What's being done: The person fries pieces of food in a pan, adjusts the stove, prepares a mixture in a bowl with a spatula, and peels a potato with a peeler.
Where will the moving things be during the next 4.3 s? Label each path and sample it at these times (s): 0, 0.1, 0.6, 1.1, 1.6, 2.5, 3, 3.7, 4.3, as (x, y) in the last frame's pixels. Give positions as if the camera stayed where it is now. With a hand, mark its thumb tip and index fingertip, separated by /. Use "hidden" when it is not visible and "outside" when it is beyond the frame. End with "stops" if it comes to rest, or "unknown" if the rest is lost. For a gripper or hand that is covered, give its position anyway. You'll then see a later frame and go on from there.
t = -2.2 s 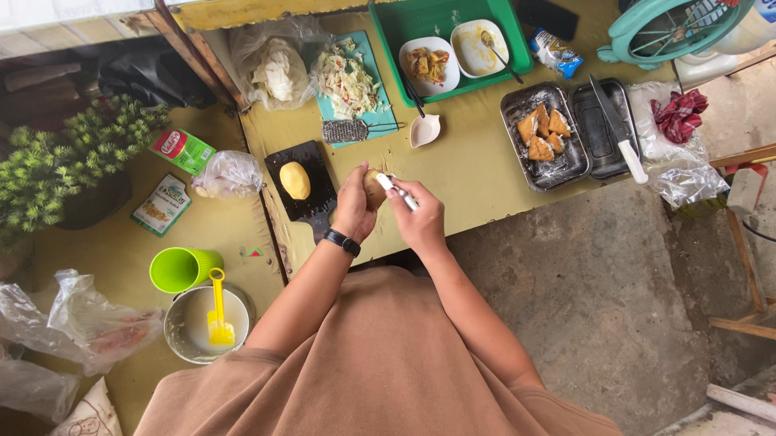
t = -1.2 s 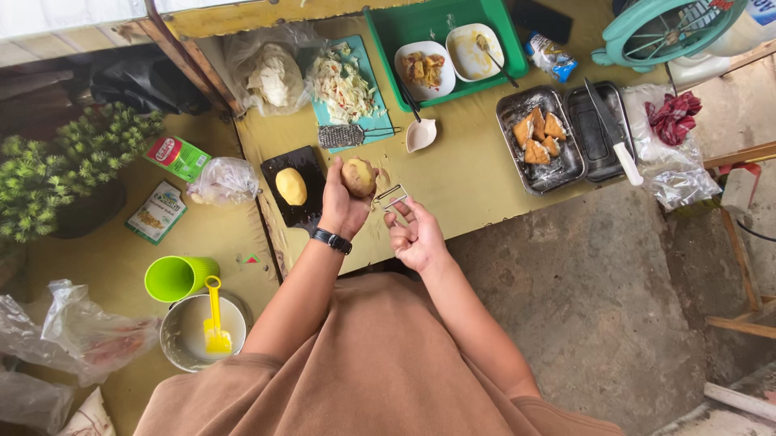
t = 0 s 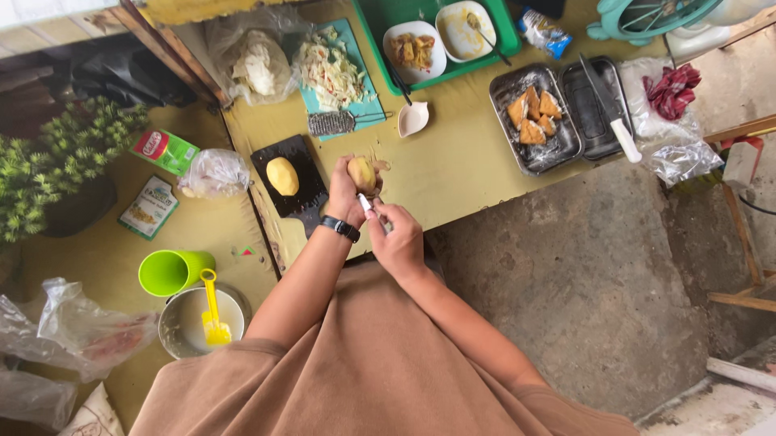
brown-skinned potato: (361, 173) (359, 175) (368, 183) (360, 176) (365, 171) (371, 164) (368, 175) (367, 167) (376, 182)
white-handled metal peeler: (372, 211) (386, 196) (385, 187) (373, 215) (411, 190) (377, 202) (414, 179) (387, 200) (393, 181)
left hand: (349, 156)/(363, 160) (344, 155)/(364, 159) (366, 159)/(370, 163) (356, 152)/(367, 159) (353, 151)/(362, 156) (357, 144)/(365, 147) (355, 146)/(363, 157) (355, 143)/(367, 150) (369, 153)/(374, 156)
right hand: (371, 215)/(375, 206) (392, 198)/(389, 194) (382, 191)/(387, 182) (373, 214)/(377, 204) (414, 188)/(412, 194) (375, 207)/(380, 200) (415, 183)/(413, 185) (387, 200)/(388, 193) (392, 184)/(397, 176)

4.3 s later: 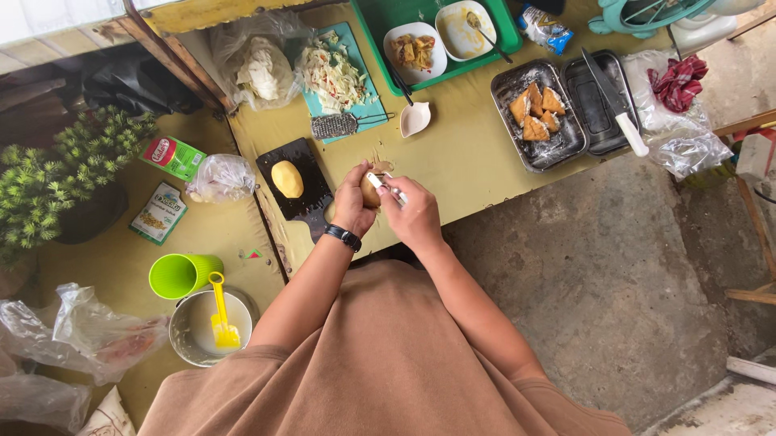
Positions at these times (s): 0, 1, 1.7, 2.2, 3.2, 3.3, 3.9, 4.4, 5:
brown-skinned potato: (371, 189) (360, 176) (363, 187) stops
white-handled metal peeler: (386, 188) (400, 191) (373, 186) (371, 210) (378, 192) (374, 199) (398, 201) (375, 197) (388, 214)
left hand: (362, 160)/(368, 163) (343, 156)/(362, 156) (355, 162)/(356, 170) (348, 167)/(352, 172) (362, 165)/(357, 168) (361, 168)/(357, 170) (346, 164)/(360, 163) (359, 167)/(363, 169) (352, 165)/(359, 166)
right hand: (385, 191)/(390, 182) (411, 190)/(402, 190) (371, 189)/(378, 177) (371, 214)/(377, 202) (373, 198)/(380, 187) (372, 205)/(378, 195) (411, 198)/(404, 205) (371, 203)/(378, 195) (387, 212)/(388, 209)

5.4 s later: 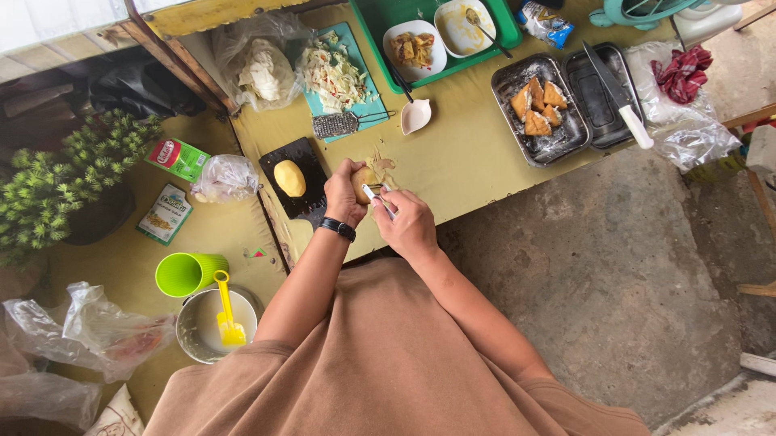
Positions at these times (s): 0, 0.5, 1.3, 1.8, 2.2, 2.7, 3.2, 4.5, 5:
white-handled metal peeler: (377, 199) (385, 205) (409, 204) (369, 186) (366, 213) (398, 191) (366, 186) (363, 203) (396, 195)
left hand: (355, 163)/(362, 165) (364, 170)/(367, 173) (345, 162)/(362, 161) (353, 165)/(366, 164) (338, 156)/(350, 155) (336, 165)/(351, 161) (349, 168)/(361, 170) (345, 170)/(351, 172) (340, 162)/(351, 165)
right hand: (376, 205)/(383, 197) (382, 206)/(389, 199) (420, 195)/(405, 205) (368, 188)/(375, 180) (366, 214)/(371, 205) (396, 189)/(402, 184) (363, 193)/(368, 184) (363, 205)/(368, 193) (405, 193)/(399, 193)

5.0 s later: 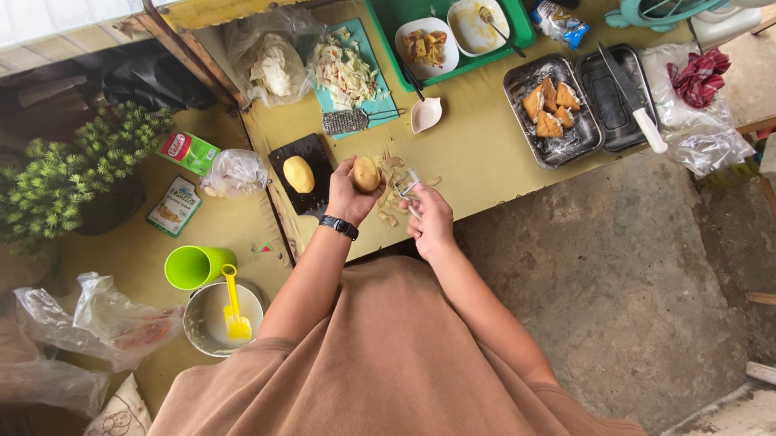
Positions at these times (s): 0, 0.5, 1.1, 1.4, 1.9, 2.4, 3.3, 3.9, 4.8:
white-handled metal peeler: (409, 191) (391, 178) (405, 191) (412, 193) (385, 182) (389, 203) (379, 199) (410, 191) (390, 200)
left hand: (353, 157)/(365, 160) (373, 160)/(380, 160) (359, 149)/(367, 150) (358, 160)/(361, 160) (365, 162)/(373, 164) (346, 148)/(357, 147) (363, 154)/(372, 160) (348, 153)/(355, 163) (351, 140)/(358, 152)
right hand: (419, 190)/(412, 189) (390, 183)/(395, 174) (407, 196)/(406, 189) (422, 189)/(414, 191) (383, 185)/(386, 174) (389, 207)/(389, 200) (379, 205)/(382, 194) (420, 181)/(414, 186) (392, 200)/(394, 196)

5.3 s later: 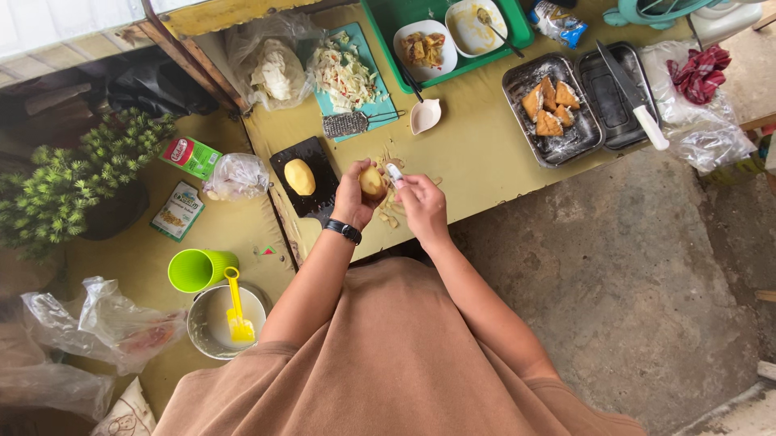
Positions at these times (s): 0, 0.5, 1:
white-handled metal peeler: (398, 179) (380, 205) (394, 178)
left hand: (366, 160)/(372, 163) (353, 148)/(362, 154) (360, 157)/(369, 162)
right hand: (399, 182)/(398, 179) (380, 206)/(383, 198) (399, 183)/(396, 182)

